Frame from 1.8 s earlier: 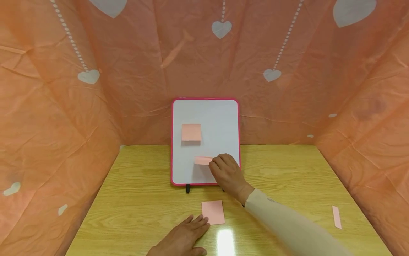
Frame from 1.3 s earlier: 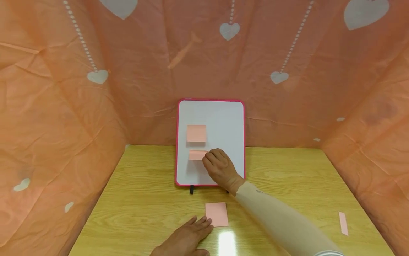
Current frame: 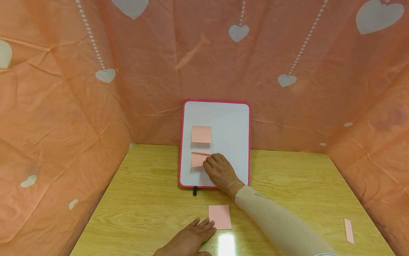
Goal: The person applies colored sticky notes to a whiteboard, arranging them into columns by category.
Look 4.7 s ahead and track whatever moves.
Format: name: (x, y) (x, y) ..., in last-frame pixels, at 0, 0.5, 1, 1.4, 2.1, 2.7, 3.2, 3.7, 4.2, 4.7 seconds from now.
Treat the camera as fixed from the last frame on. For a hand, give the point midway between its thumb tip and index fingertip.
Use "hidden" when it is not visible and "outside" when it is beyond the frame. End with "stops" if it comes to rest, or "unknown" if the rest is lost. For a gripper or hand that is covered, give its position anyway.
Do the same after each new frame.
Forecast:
left hand: (213, 242) (213, 242) (213, 241) (213, 243) (202, 195) (202, 165) (192, 165) (192, 165) (202, 163) (190, 164)

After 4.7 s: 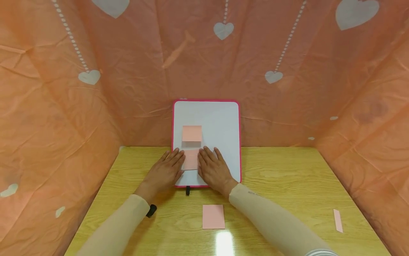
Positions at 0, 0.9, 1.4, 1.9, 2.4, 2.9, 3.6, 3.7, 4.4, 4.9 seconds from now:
left hand: (181, 165) (183, 169) (190, 164) (186, 165) (186, 167) (186, 172) (197, 186) (201, 190) (218, 219) (218, 226)
right hand: (195, 161) (197, 170) (197, 169) (190, 161) (197, 163) (199, 170) (224, 176) (231, 178) (282, 192) (314, 207)

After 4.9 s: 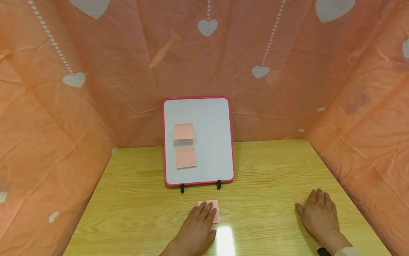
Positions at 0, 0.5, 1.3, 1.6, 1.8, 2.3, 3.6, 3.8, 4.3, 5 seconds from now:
pink square sticky note pad: (210, 211) (210, 211) (210, 211) (210, 211) (210, 211) (208, 211) (176, 211) (173, 210) (171, 211) (169, 210)
narrow pink sticky strip pad: (327, 204) (327, 201) (312, 189) (296, 182) (285, 179) (275, 180) (234, 193) (230, 194) (226, 193) (229, 201)
left hand: (213, 221) (212, 222) (212, 222) (212, 222) (212, 222) (210, 222) (178, 218) (174, 217) (172, 216) (216, 212)
right hand: (305, 197) (307, 202) (292, 194) (280, 192) (274, 192) (265, 195) (226, 210) (221, 211) (219, 209) (233, 211)

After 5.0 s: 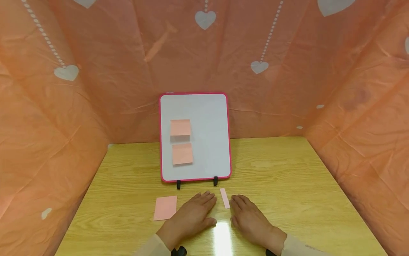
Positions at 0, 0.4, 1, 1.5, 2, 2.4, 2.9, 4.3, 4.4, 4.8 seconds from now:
narrow pink sticky strip pad: (225, 198) (224, 199) (220, 202) stops
right hand: (229, 209) (227, 212) (222, 216) (217, 215) (217, 214) (218, 216) (218, 214) (219, 207) (219, 205) (218, 199)

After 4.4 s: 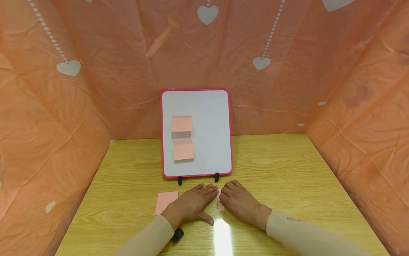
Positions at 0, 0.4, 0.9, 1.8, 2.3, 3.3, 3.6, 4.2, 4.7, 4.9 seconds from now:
narrow pink sticky strip: hidden hidden hidden hidden (219, 194) (218, 173) (219, 158) (216, 130) (213, 123) (213, 122)
left hand: (214, 207) (215, 208) (212, 206) (217, 219) (217, 220) unknown
right hand: (220, 201) (219, 195) (220, 196) (219, 193) (219, 189) (219, 176) (221, 161) (218, 133) (215, 124) (214, 122)

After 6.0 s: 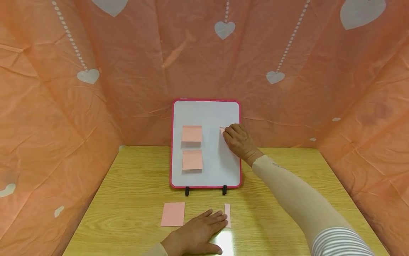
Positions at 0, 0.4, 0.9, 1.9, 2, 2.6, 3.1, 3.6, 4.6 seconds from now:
right hand: (224, 133) (224, 132) (223, 133) (221, 141) (221, 142) (222, 141) (219, 145) (218, 146) (217, 148)

